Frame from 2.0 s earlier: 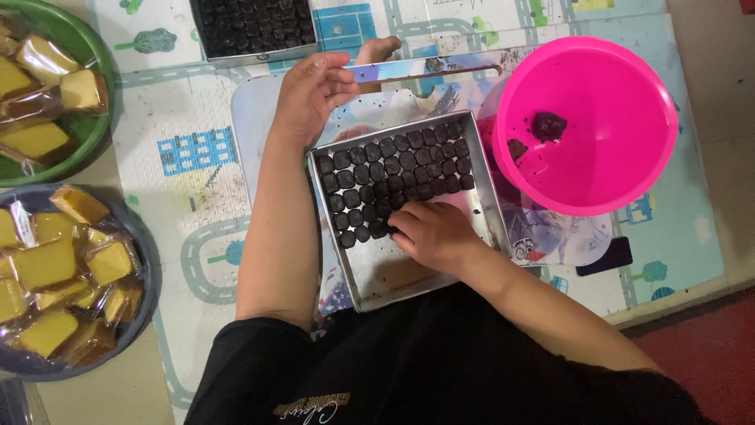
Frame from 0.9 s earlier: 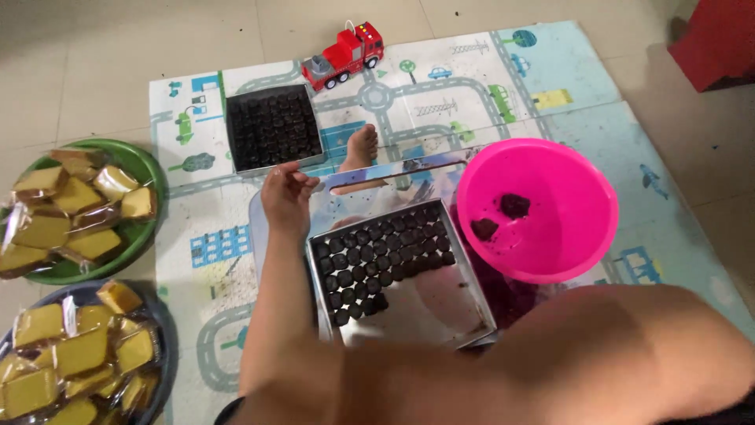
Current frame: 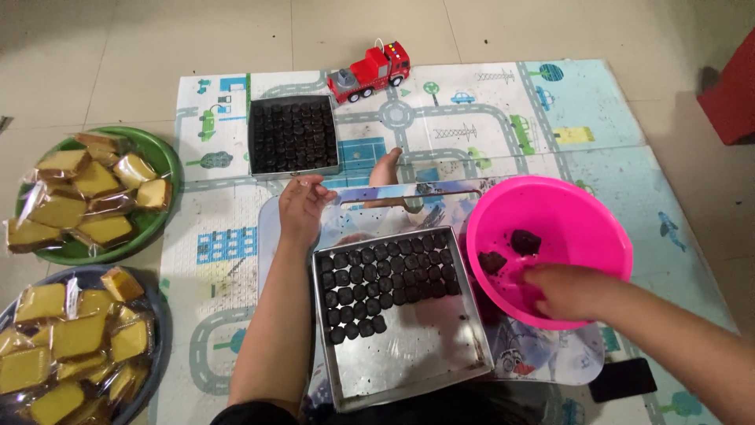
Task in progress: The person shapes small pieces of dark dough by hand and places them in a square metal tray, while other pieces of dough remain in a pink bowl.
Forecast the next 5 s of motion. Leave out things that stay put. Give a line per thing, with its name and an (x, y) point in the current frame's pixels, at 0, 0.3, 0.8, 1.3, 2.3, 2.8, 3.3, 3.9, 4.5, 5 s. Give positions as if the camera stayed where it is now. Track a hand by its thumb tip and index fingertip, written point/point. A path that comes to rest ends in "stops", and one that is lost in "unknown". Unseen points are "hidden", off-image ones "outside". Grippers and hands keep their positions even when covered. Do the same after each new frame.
small dark dough piece: hidden hidden hidden hidden hidden hidden (542, 258) (593, 272) (565, 288) (564, 275)
dark dough lump: (492, 262) (492, 262) (487, 262) (493, 267) (514, 274) (528, 280) stops
right hand: (541, 311)/(531, 290) (516, 296)/(507, 269) (495, 283)/(488, 261) (496, 281)/(497, 261) (519, 283)/(519, 271) (529, 293)/(530, 292) (539, 272)/(524, 265) (576, 279)/(594, 259) (550, 288)/(552, 278) (554, 283)/(571, 258)

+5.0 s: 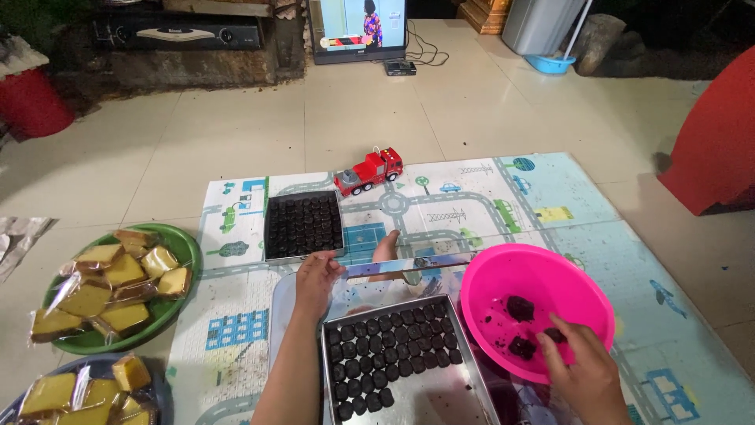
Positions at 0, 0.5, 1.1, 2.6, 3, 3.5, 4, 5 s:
small dark dough piece: (553, 335) (547, 345) (545, 348) (548, 341) hidden hidden hidden (339, 262)
left hand: (322, 258)/(330, 255) (321, 257)/(330, 256) (322, 258)/(331, 256) (323, 258)/(331, 256) (323, 257)/(332, 255) (323, 258)/(331, 256) (320, 256)/(338, 255) (332, 260)/(344, 262)
right hand: (546, 344)/(555, 319) (539, 351)/(544, 332) (536, 352)/(540, 336) (543, 348)/(546, 327) (546, 347)/(541, 326) (490, 338)/(490, 319) (331, 268)/(322, 249) (343, 271)/(338, 248)

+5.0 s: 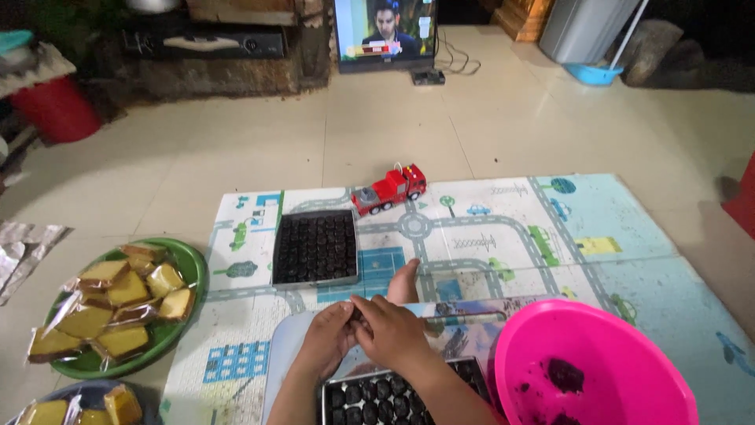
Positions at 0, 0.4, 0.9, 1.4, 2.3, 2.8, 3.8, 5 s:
small dark dough piece: (355, 312) (360, 315) (357, 318) (340, 303) (339, 308) (358, 314) stops
left hand: (347, 307)/(360, 310) (353, 314)/(359, 319) (352, 314)/(360, 319) (331, 301)/(346, 302) (333, 306)/(345, 309) (355, 316)/(364, 303) (345, 311)/(357, 306) (347, 313)/(362, 306)
right hand: (358, 324)/(354, 297) (360, 327)/(354, 297) (361, 333)/(350, 298) (358, 325)/(356, 317) (362, 325)/(371, 326) (366, 314)/(370, 315) (362, 320)/(364, 301) (368, 313)/(364, 316)

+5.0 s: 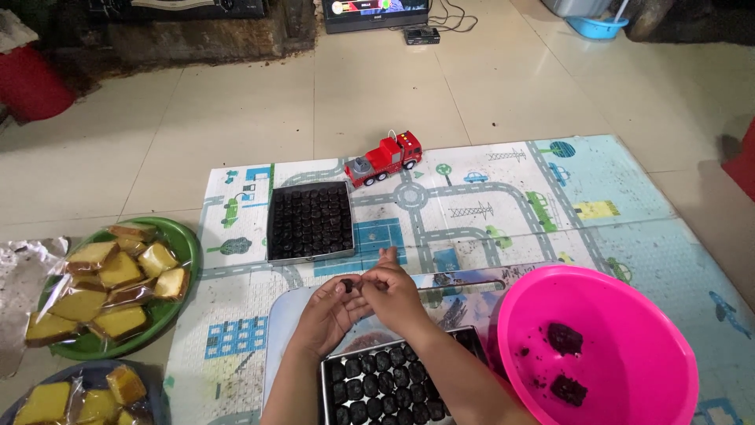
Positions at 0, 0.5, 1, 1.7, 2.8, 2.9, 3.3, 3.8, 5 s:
small dark dough piece: (348, 286) (340, 283) (353, 284) (354, 292) hidden hidden hidden hidden (374, 299)
left hand: (342, 287)/(358, 280) (331, 278)/(344, 286) (348, 287)/(359, 278) (351, 291)/(363, 272) (364, 289)/(370, 295) (359, 293)/(370, 294) (356, 289)/(372, 285) (367, 296)/(375, 293) (364, 296)/(376, 299)
right hand: (364, 286)/(360, 289) (371, 281)/(371, 295) (356, 295)/(364, 298) (354, 300)/(348, 281) (351, 302)/(341, 280) (355, 309)/(347, 285) (356, 311)/(351, 279) (361, 311)/(351, 282) (364, 309)/(363, 292)

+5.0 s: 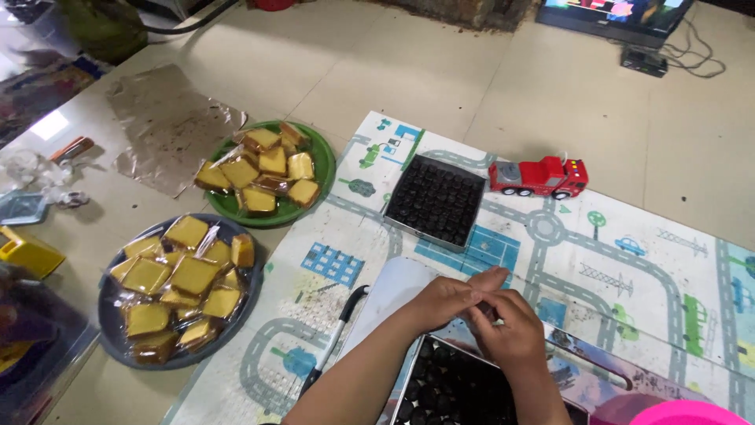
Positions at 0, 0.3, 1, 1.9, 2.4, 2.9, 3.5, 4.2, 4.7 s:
small dark dough piece: (485, 308) (482, 300) hidden hidden (486, 303) (477, 296) (469, 294) stops
left hand: (476, 299)/(484, 309) (475, 288)/(477, 301) (478, 301)/(484, 303) (484, 301)/(488, 307) (474, 299)/(477, 303) (469, 289)/(474, 303) (455, 283)/(468, 291) (451, 287)/(459, 288) (464, 288)/(468, 296)
right hand: (471, 311)/(478, 295) (476, 310)/(480, 285) (473, 309)/(477, 284) (476, 309)/(482, 296) (473, 308)/(482, 284) (470, 308)/(481, 285) (475, 305)/(485, 286) (475, 308)/(485, 287) (475, 302)/(487, 280)

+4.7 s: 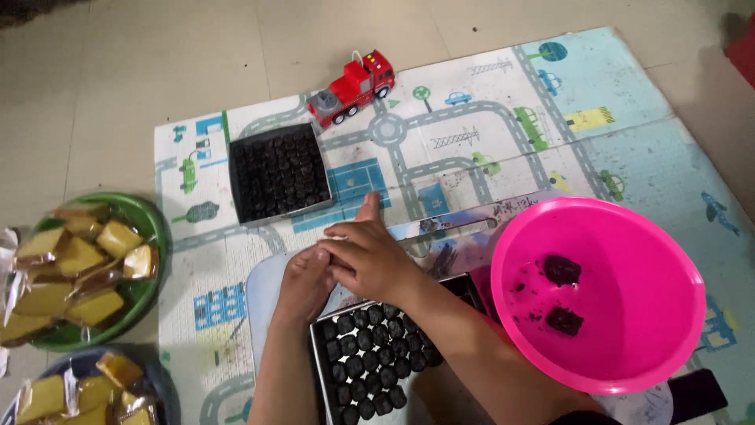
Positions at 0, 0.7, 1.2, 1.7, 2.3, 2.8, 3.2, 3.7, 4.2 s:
pink plastic bowl: (598, 295) (598, 295) (598, 295) (598, 295) (598, 295) (598, 295) (598, 295) (587, 314) (586, 314)
small dark dough piece: (327, 255) (331, 332) (335, 394) (366, 393) (356, 379) (367, 380) (386, 387) (403, 401) (394, 412)
small white digital timer: hidden hidden hidden (622, 352) (699, 280) hidden hidden hidden hidden
left hand: (325, 250)/(335, 253) (274, 276)/(269, 244) (324, 393)/(329, 372) (363, 408)/(360, 383) (352, 393)/(350, 365) (355, 395)/(350, 368) (383, 404)/(387, 376) (410, 413)/(413, 390) (410, 412)/(412, 400)
right hand: (328, 264)/(317, 241) outside (649, 367)/(683, 328) (615, 358)/(626, 353) (688, 302)/(723, 262) (606, 347)/(624, 327) outside (653, 390)/(697, 352) (650, 389)/(692, 352)

